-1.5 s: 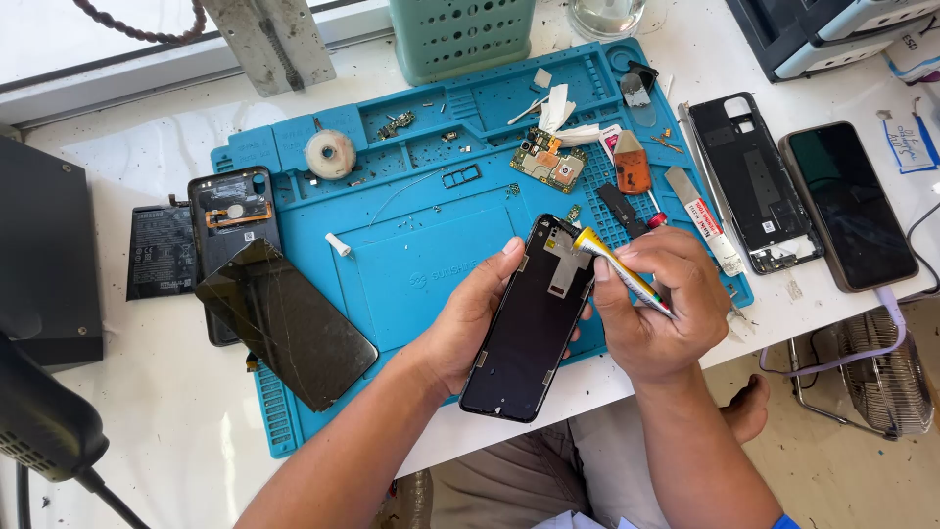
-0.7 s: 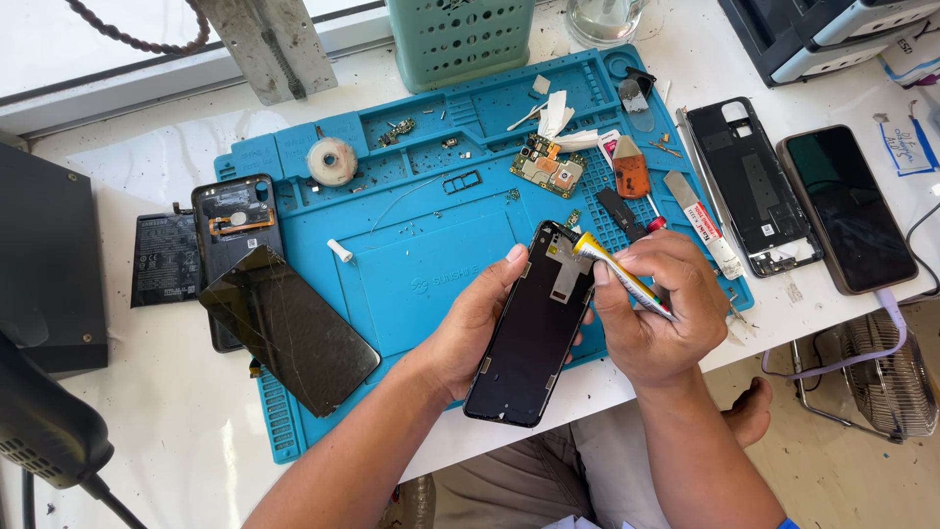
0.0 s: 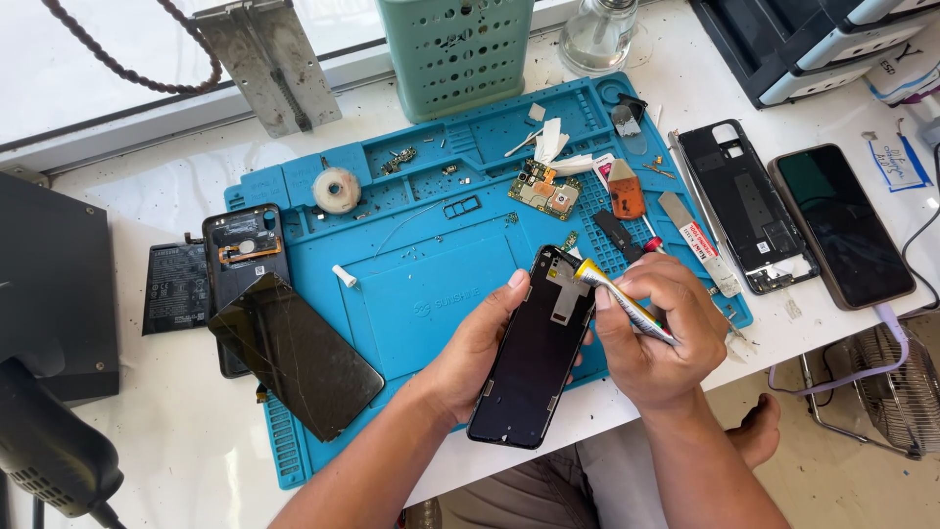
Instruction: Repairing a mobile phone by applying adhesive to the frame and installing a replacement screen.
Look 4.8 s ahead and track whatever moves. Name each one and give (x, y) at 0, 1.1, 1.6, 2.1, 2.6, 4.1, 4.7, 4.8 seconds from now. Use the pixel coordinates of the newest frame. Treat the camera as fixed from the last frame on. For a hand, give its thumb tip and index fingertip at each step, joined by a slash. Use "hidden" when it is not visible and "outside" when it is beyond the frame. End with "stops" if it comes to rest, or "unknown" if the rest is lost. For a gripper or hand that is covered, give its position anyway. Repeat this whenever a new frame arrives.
black phone frame: (533, 347) (532, 343) (532, 342) (532, 341) (531, 341) (520, 329) stops
yellow and silver glue tube: (623, 298) (631, 303) (635, 302) (640, 303) (638, 302) (642, 296) stops
left hand: (528, 274)/(582, 324) (525, 273)/(580, 314) (522, 272)/(580, 316) (521, 271)/(579, 315) (522, 272)/(579, 317) (502, 254)/(569, 291) stops
right hand: (602, 285)/(621, 291) (612, 286)/(630, 297) (614, 285)/(634, 297) (618, 288)/(638, 299) (614, 285)/(637, 295) (625, 277)/(644, 295) stops

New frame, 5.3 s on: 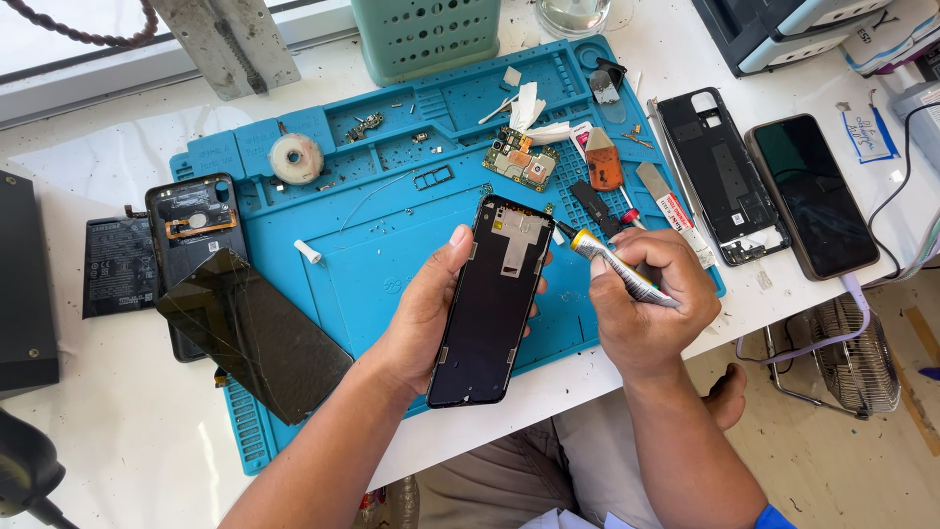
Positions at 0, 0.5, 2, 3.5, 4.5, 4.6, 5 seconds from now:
black phone frame: (492, 301) (492, 302) (500, 310) (496, 315) (496, 328) (498, 330) (502, 338)
yellow and silver glue tube: (620, 269) (619, 267) (614, 266) (627, 272) (686, 260) (685, 260) (690, 251)
left hand: (467, 225)/(539, 262) (469, 226)/(539, 263) (481, 237)/(545, 270) (477, 229)/(547, 271) (468, 229)/(562, 273) (469, 230)/(565, 272) (478, 249)/(573, 283)
right hand: (599, 251)/(620, 263) (598, 253)/(620, 263) (590, 253)/(611, 258) (601, 255)/(621, 267) (669, 261)/(697, 266) (670, 260)/(698, 261) (704, 274)/(708, 254)

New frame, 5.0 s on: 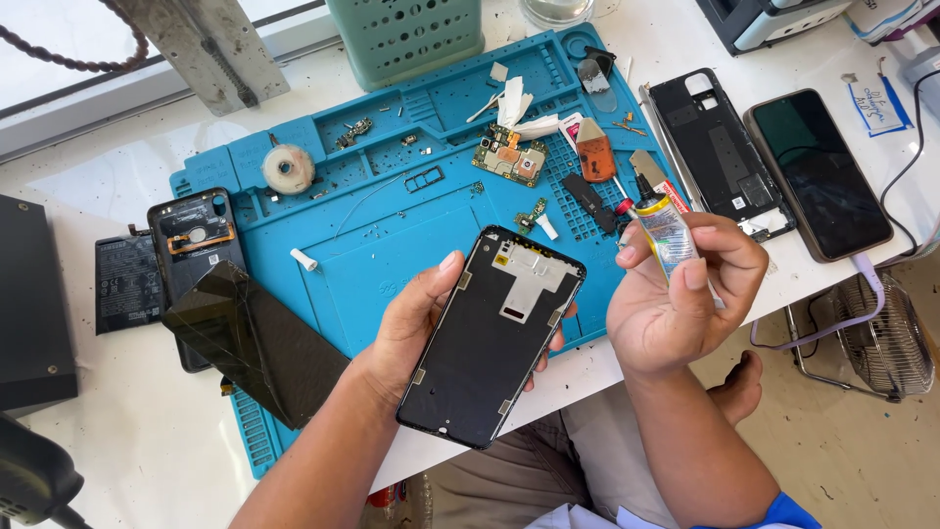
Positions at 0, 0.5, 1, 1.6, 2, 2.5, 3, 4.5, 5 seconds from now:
black phone frame: (491, 338) (493, 334) (492, 333) (490, 327) (489, 324) (489, 322) (485, 321) (480, 336) (539, 273)
yellow and silver glue tube: (673, 242) (672, 198) (716, 183) (518, 34) (449, 46) (447, 39) (447, 48) stops
left hand: (461, 250)/(561, 279) (469, 257)/(556, 283) (473, 245)/(554, 291) (469, 242)/(549, 282) (465, 242)/(543, 279) (465, 240)/(542, 278) (462, 250)/(542, 267) (480, 283)/(516, 307) (513, 316)/(526, 269)
right hand: (693, 264)/(699, 243) (678, 221)/(690, 203) (703, 213)/(725, 178) (521, 59)/(521, 19) (452, 59)/(442, 28) (452, 51)/(456, 21) (576, 166)/(523, 71) (483, 319)/(446, 313) (566, 339)/(552, 186)

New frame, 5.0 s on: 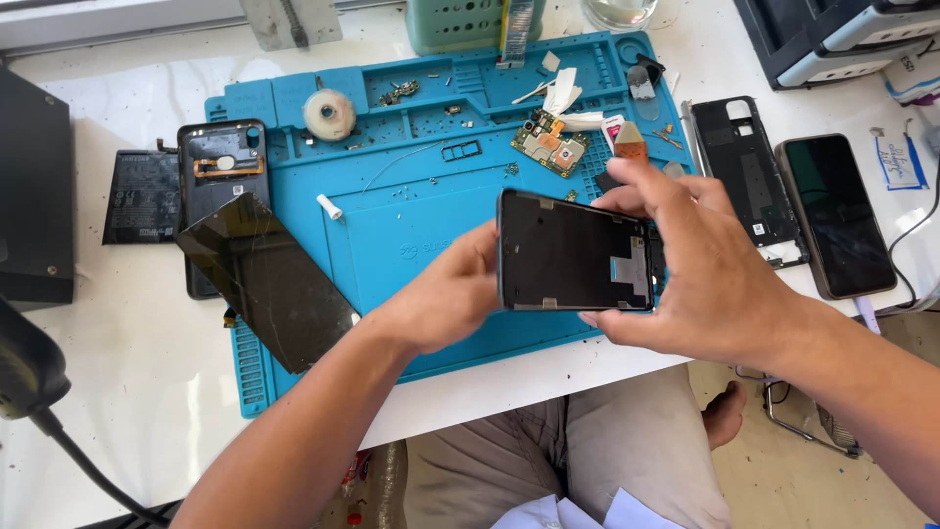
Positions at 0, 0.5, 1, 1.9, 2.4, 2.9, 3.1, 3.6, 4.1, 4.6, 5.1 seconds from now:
black phone frame: (580, 253) (577, 237) (567, 238) (529, 215) (501, 205) (500, 203) (507, 219) (498, 219) (513, 212) (523, 224) (537, 231)
cracked phone screen with flex cable: (269, 282) (269, 282) (269, 282) (269, 282) (246, 271) (252, 263) (219, 282) (263, 292) (799, 183) (705, 181) (679, 201)
left hand: (549, 290)/(568, 247) (571, 296)/(557, 199) (575, 294)/(557, 207) (542, 246)/(513, 164) (518, 244)/(481, 149) (512, 229)/(475, 152) (524, 248)/(475, 159) (520, 259)/(468, 169) (527, 262)/(503, 162) (535, 273)/(516, 164) (548, 282)/(541, 190)
right hand: (591, 324)/(611, 169) (584, 310)/(604, 183) (572, 312)/(601, 187) (581, 343)/(659, 179) (249, 375)/(246, 276) (243, 327)/(257, 239) (223, 352)/(237, 247) (257, 409)/(295, 260) (784, 293)/(779, 137) (676, 282)/(714, 158) (661, 288)/(684, 178)

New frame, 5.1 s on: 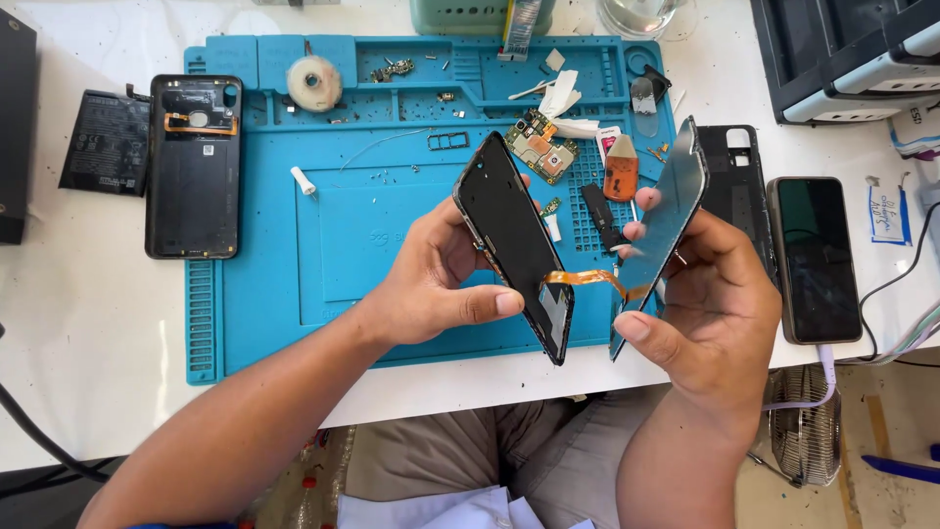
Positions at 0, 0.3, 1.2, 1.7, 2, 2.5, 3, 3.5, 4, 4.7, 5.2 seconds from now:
black phone frame: (514, 245) (512, 244) (526, 253) (529, 256) stops
cracked phone screen with flex cable: (660, 235) (647, 246) (585, 266) (565, 268) (570, 260) (551, 262) (551, 260) (550, 258) (543, 259) stops
left hand: (517, 299)/(525, 203) (512, 293)/(521, 193) (529, 301)/(534, 198) (534, 297)/(532, 199) (534, 293)/(532, 204) (534, 290)/(533, 207) (538, 289)/(535, 205) (536, 290)/(536, 207) stops
right hand: (627, 321)/(669, 212) (621, 327)/(661, 222) (584, 341)/(606, 235) (570, 328)/(581, 235) (572, 307)/(577, 227) (552, 312)/(569, 230) (550, 310)/(566, 229) (550, 311)/(567, 228) (546, 309)/(561, 227) (543, 310)/(555, 228) (540, 315)/(550, 227)

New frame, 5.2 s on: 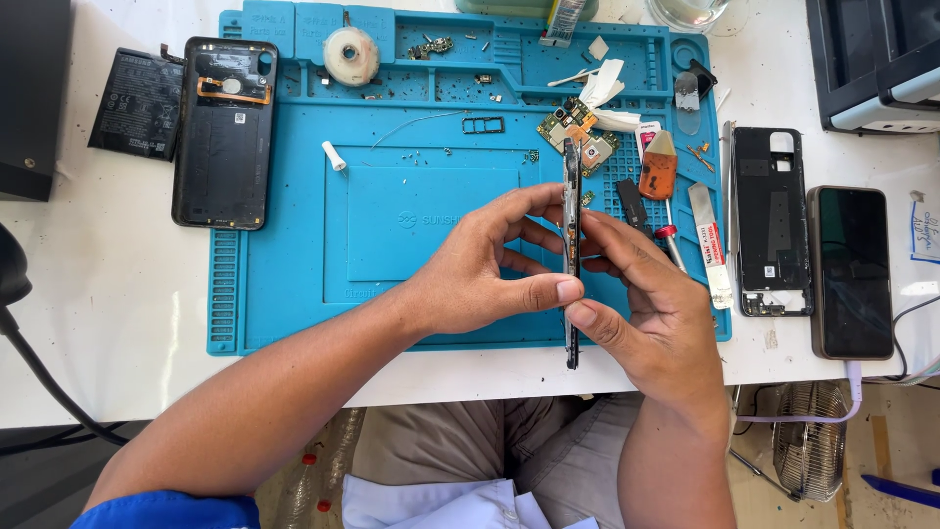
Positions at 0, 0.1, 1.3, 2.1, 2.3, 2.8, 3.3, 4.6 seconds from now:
black phone frame: (570, 251) (570, 251) (506, 199) (504, 203) (501, 203) (508, 213) (531, 248) (511, 215)
cracked phone screen with flex cable: (577, 251) (577, 251) (514, 196) (512, 200) (509, 199) (516, 210) (536, 248) (513, 214)
left hand: (574, 289)/(578, 192) (573, 291)/(579, 194) (472, 174)/(537, 165) (477, 180)/(532, 173) (480, 185)/(531, 170) (496, 202)/(535, 167) (507, 254)/(580, 212) (473, 180)/(584, 203)
right hand: (575, 308)/(590, 218) (573, 308)/(589, 218) (567, 319)/(577, 284) (571, 301)/(570, 286) (564, 309)/(568, 283) (568, 318)/(556, 277) (577, 335)/(585, 274) (598, 332)/(666, 240)

